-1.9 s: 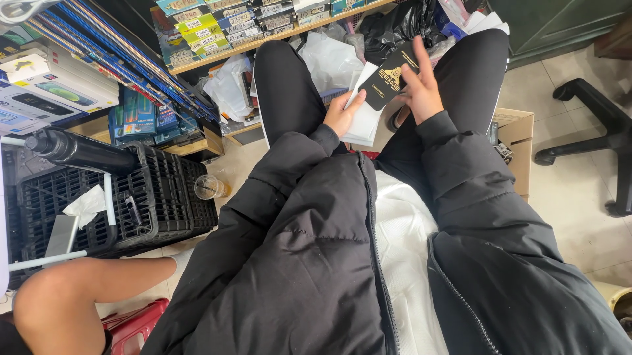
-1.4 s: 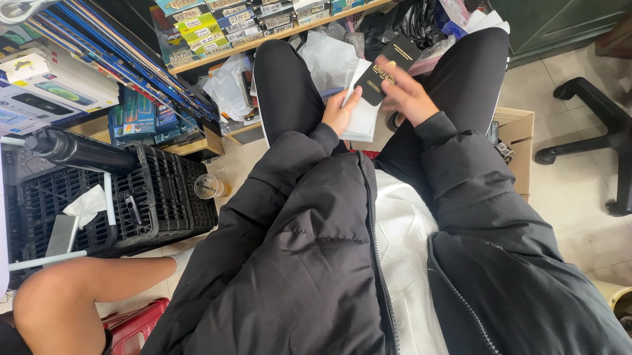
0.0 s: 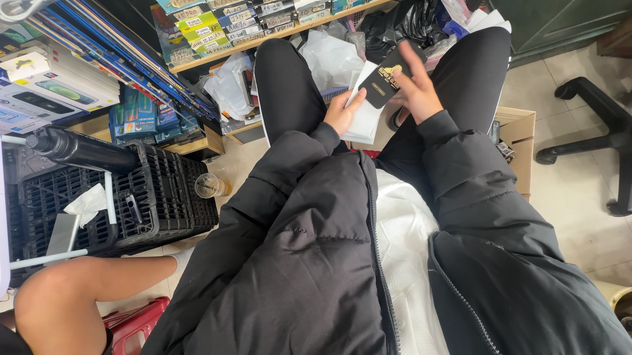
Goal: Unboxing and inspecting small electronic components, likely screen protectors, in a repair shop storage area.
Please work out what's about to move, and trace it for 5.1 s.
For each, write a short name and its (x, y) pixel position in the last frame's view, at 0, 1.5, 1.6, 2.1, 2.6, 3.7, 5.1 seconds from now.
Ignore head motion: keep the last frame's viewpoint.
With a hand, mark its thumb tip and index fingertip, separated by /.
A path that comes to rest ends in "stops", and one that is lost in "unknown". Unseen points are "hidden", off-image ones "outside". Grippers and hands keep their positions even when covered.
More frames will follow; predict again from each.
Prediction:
black screen protector with gold print: (389, 76) (381, 71) (376, 66) (388, 73) (389, 72) (424, 52) hidden
white translucent sleeve: (363, 91) (354, 83) (350, 81) (359, 87) (360, 89) (368, 108) (367, 111)
stack of white sleeves: (362, 116) (360, 112) (358, 110) (361, 114) (362, 115) (354, 100) (356, 98)
right hand: (394, 72)/(399, 47) (389, 78)/(392, 52) (377, 95)/(369, 77) (397, 70)/(411, 40) (384, 85)/(378, 64) (430, 55)/(430, 63) (383, 84)/(383, 85)

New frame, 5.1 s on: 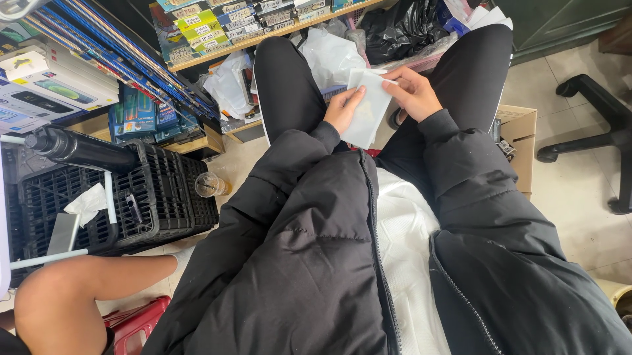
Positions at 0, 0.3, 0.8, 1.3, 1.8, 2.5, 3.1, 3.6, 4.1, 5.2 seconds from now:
white translucent sleeve: (367, 109) (378, 98) (536, 118) (475, 195) (472, 194) hidden hidden hidden hidden hidden
stack of white sleeves: (357, 97) (358, 104) (361, 104) (363, 105) (365, 107) (363, 105) (372, 103) (367, 111) (368, 110) (360, 114)
black screen protector with gold print: hidden hidden hidden hidden hidden hidden hidden hidden (403, 65) (387, 73)
left hand: (363, 87)/(373, 96) (357, 84)/(369, 95) (356, 87)/(374, 92) (360, 89)/(376, 94) (363, 92)/(377, 96) (370, 103)/(369, 92) (372, 95)/(370, 94) (374, 101)/(376, 101) (369, 100)/(374, 100) (360, 92)/(363, 98)
right hand: (384, 82)/(384, 84) (402, 75)/(403, 66) (570, 124)/(568, 123) (493, 200)/(491, 196) (481, 204)/(484, 200) (408, 64)/(408, 60) (398, 77)/(397, 69) (395, 82)/(393, 83) (412, 64)/(410, 75) (383, 84)/(381, 58)

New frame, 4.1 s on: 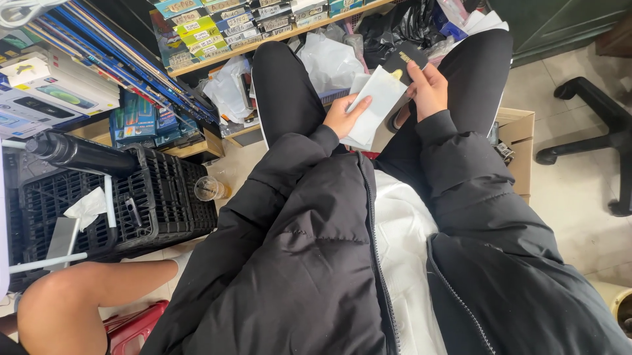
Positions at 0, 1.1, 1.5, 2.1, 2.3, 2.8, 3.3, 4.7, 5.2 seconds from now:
black screen protector with gold print: (403, 64) (387, 71) (388, 71) (383, 68) (378, 66) (378, 66) (388, 72) stops
left hand: (369, 98)/(375, 99) (360, 91)/(364, 97) (361, 91)/(368, 94) (357, 87)/(365, 89) (355, 86)/(362, 92) (354, 86)/(363, 87) (360, 91)/(364, 99) (361, 91)/(368, 94) (361, 91)/(369, 92)
right hand: (412, 63)/(410, 74) (383, 82)/(381, 57) (387, 76)/(396, 46) (384, 79)/(393, 49) (384, 82)/(386, 54) (386, 79)/(380, 64) (370, 104)/(359, 83) (369, 105)/(357, 82) (391, 75)/(407, 43)

